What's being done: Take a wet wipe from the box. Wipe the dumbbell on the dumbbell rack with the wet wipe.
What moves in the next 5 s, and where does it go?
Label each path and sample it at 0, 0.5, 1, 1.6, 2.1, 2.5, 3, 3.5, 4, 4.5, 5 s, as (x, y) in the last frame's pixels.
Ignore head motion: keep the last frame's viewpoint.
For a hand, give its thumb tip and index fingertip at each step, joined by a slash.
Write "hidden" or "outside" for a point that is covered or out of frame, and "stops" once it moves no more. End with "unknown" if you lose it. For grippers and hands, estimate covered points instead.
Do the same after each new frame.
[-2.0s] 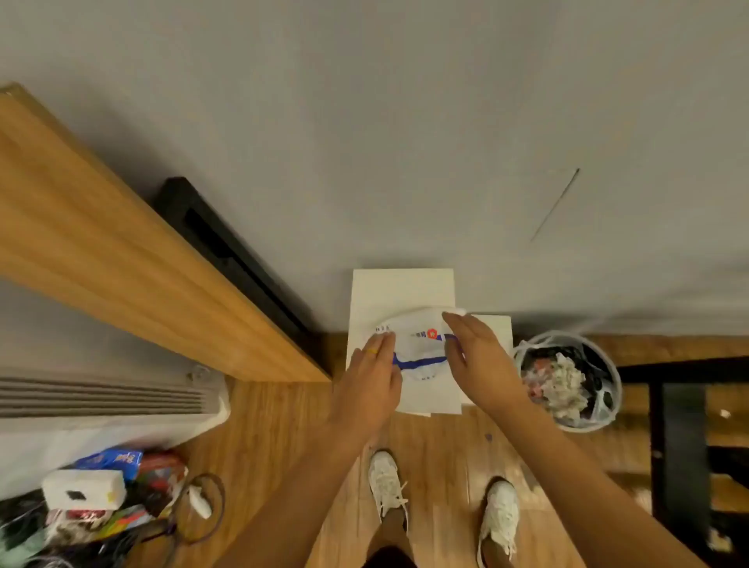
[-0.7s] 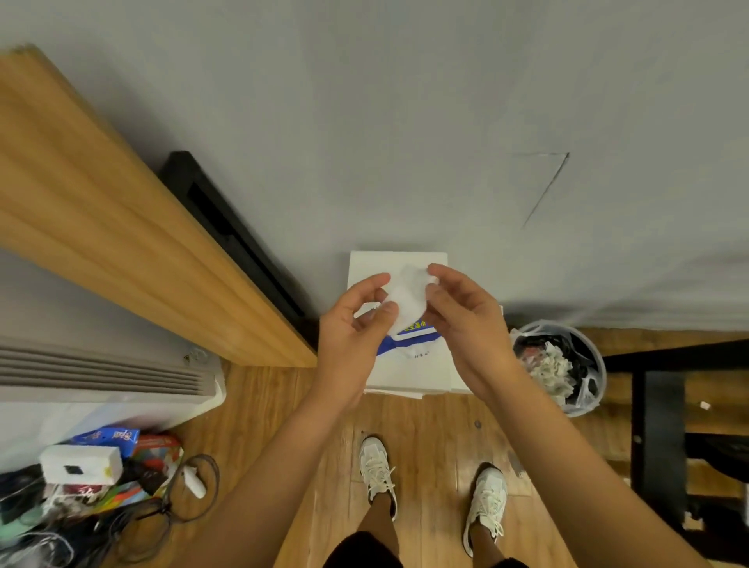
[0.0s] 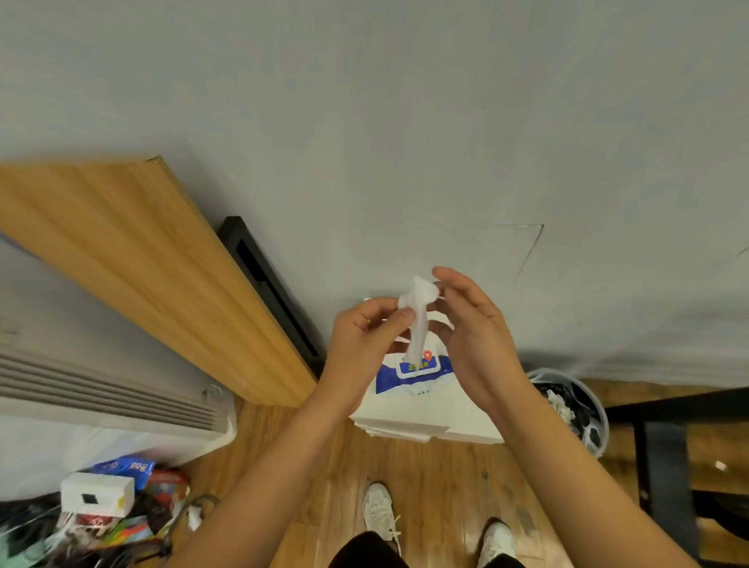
white wet wipe: (418, 310) (428, 299) (422, 293) (443, 317) outside outside outside outside outside outside outside
left hand: (403, 310)/(414, 311) (394, 298)/(409, 296) (404, 297)/(409, 278) (424, 310)/(449, 291) (696, 506)/outside outside outside outside outside outside outside
right hand: (440, 295)/(426, 274) (460, 293)/(451, 298) (447, 293)/(436, 279) (495, 334)/(487, 320) outside outside outside outside outside outside outside

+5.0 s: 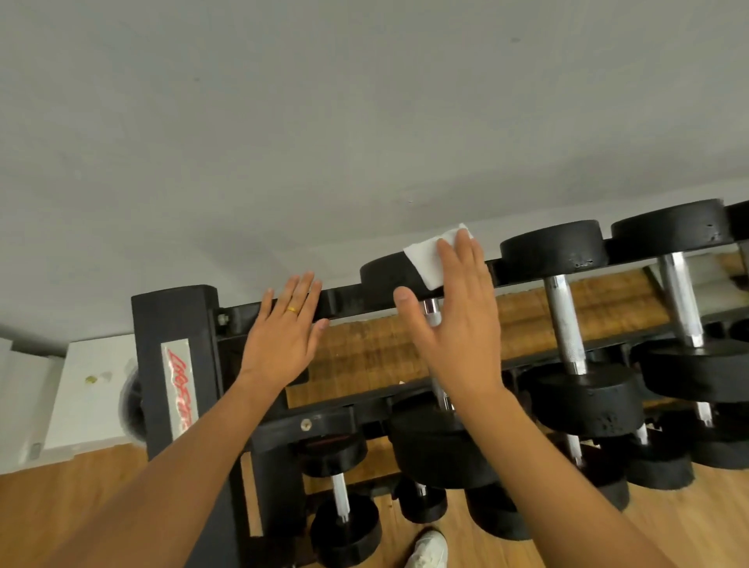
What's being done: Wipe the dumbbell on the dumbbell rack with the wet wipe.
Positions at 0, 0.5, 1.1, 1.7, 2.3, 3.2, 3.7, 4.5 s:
white wet wipe: (432, 255) (480, 250) (494, 261) (485, 256) (455, 263) (381, 281) (367, 308) (445, 281)
left hand: (324, 318)/(312, 286) (326, 322)/(326, 275) (328, 321)/(326, 277) (325, 321)/(326, 275) (328, 321)/(327, 275) (326, 319)/(327, 271) (327, 320)/(326, 272) (315, 323)/(310, 296)
right hand: (402, 286)/(442, 241) (486, 265)/(480, 236) (489, 258)/(492, 245) (486, 253)/(488, 240) (461, 269)/(463, 249) (386, 278)/(372, 271) (355, 298)/(346, 299) (446, 290)/(452, 267)

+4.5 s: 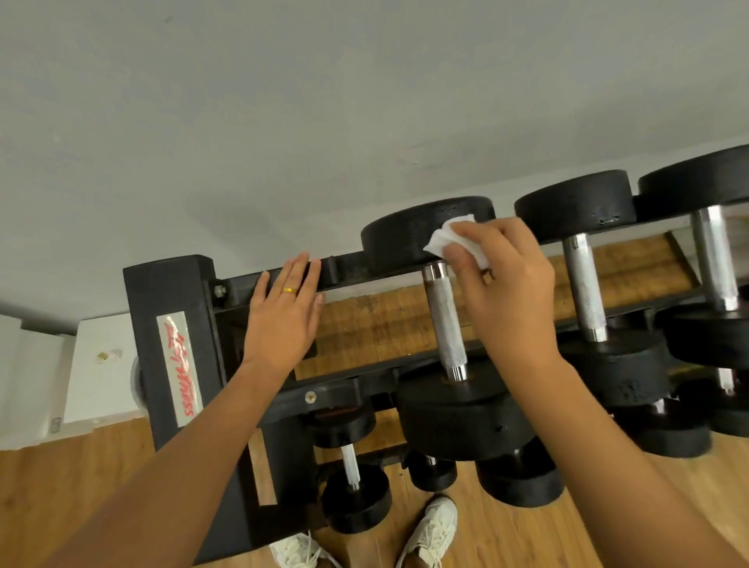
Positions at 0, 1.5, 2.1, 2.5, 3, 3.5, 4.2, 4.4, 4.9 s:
white wet wipe: (454, 239) (457, 301) (486, 224) (511, 238) (501, 221) (456, 296) (457, 325) (456, 296) (461, 314)
left hand: (316, 292)/(311, 264) (329, 303)/(312, 263) (327, 306)/(313, 262) (327, 305)/(310, 263) (331, 303)/(312, 262) (333, 302)/(311, 264) stops
right hand: (455, 249)/(462, 223) (460, 295)/(453, 292) (488, 234)/(491, 219) (510, 244)/(510, 233) (506, 221)/(498, 217) (460, 295)/(453, 282) (464, 325)/(456, 317) (459, 293)/(452, 287) (461, 310)/(447, 306)

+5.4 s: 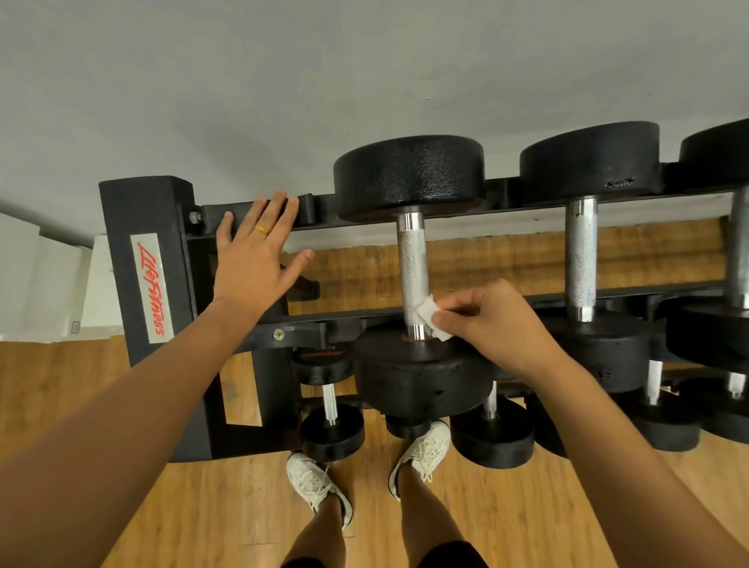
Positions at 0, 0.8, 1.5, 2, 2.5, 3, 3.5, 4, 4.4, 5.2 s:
white wet wipe: (432, 316) (421, 253) (421, 276) (417, 324) (419, 238) (402, 229) (404, 278) (413, 325) (405, 320) (404, 264)
left hand: (307, 246)/(288, 199) (307, 248)/(289, 199) (302, 244)/(287, 198) (302, 243)/(287, 199) (303, 241)/(287, 197) (303, 241)/(287, 198) (305, 242)/(288, 198) (306, 245)/(289, 199) (302, 241)/(289, 200) (293, 213)/(294, 182)
right hand: (434, 317)/(427, 309) (430, 249)/(429, 244) (430, 272)/(426, 277) (420, 320)/(423, 326) (428, 247)/(426, 228) (414, 231)/(415, 216) (415, 282)/(413, 267) (418, 324)/(414, 309) (412, 317)/(408, 298) (417, 283)/(412, 254)

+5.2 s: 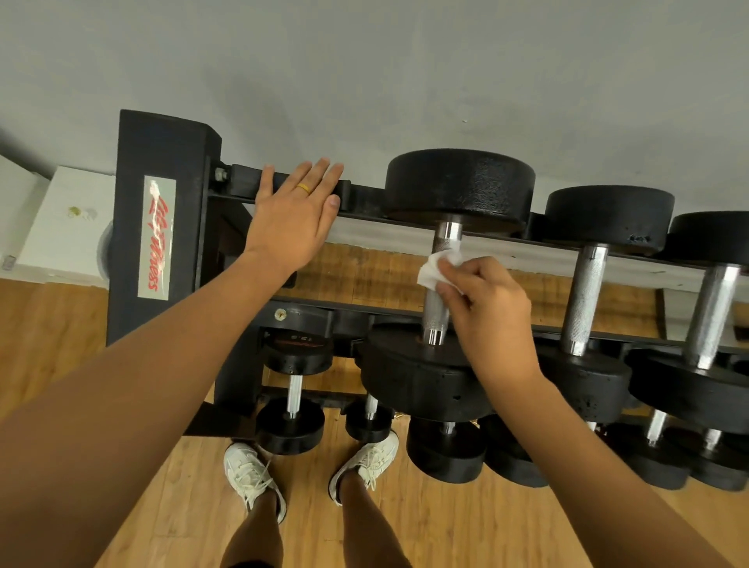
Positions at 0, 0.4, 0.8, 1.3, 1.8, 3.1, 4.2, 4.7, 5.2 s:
white wet wipe: (437, 269) (427, 276) (419, 320) (429, 237) (414, 298) (458, 276) (456, 283) (456, 272) (454, 260)
left hand: (330, 194)/(333, 165) (329, 194)/(331, 165) (329, 195)/(332, 165) (330, 194)/(331, 166) (329, 195)/(332, 166) (335, 202)/(332, 165) (343, 257)/(328, 199) (340, 253)/(324, 201) (333, 255)/(325, 203)
right hand: (445, 289)/(447, 261) (434, 283)/(430, 260) (424, 327)/(411, 309) (438, 238)/(437, 217) (420, 294)/(415, 283) (457, 273)/(453, 263) (459, 281)/(450, 272) (460, 267)/(449, 259) (458, 257)/(448, 246)

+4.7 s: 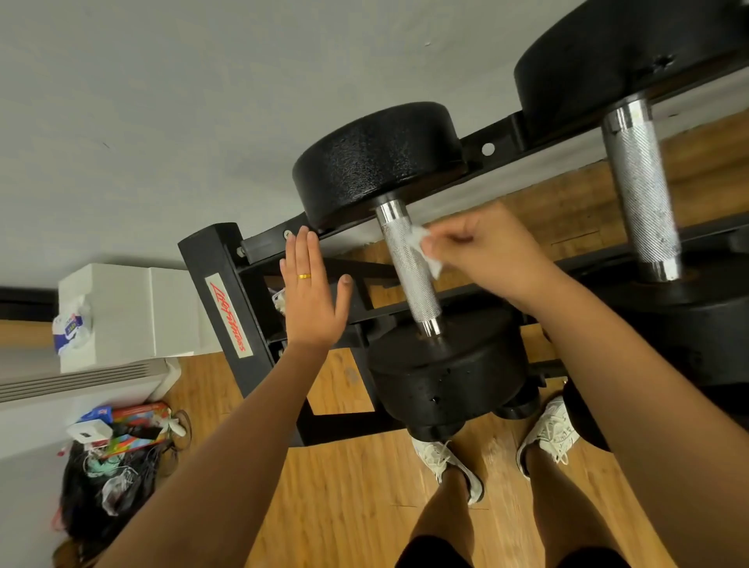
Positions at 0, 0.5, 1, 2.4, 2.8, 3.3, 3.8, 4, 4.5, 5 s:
white wet wipe: (425, 248) (420, 234) (445, 278) (501, 385) (502, 379) (506, 357) (471, 386) (460, 364) (436, 393) (409, 400)
left hand: (341, 270)/(307, 233) (337, 273)/(308, 234) (338, 273)/(308, 234) (355, 342)/(341, 306) stops
right hand: (423, 242)/(413, 237) (420, 231)/(409, 222) (448, 270)/(439, 262) (505, 388)/(509, 362) (506, 384)/(511, 355) (508, 358)/(509, 334) (468, 390)/(475, 367) (461, 371)/(468, 345) (452, 407)/(442, 385) (433, 409)/(409, 398)

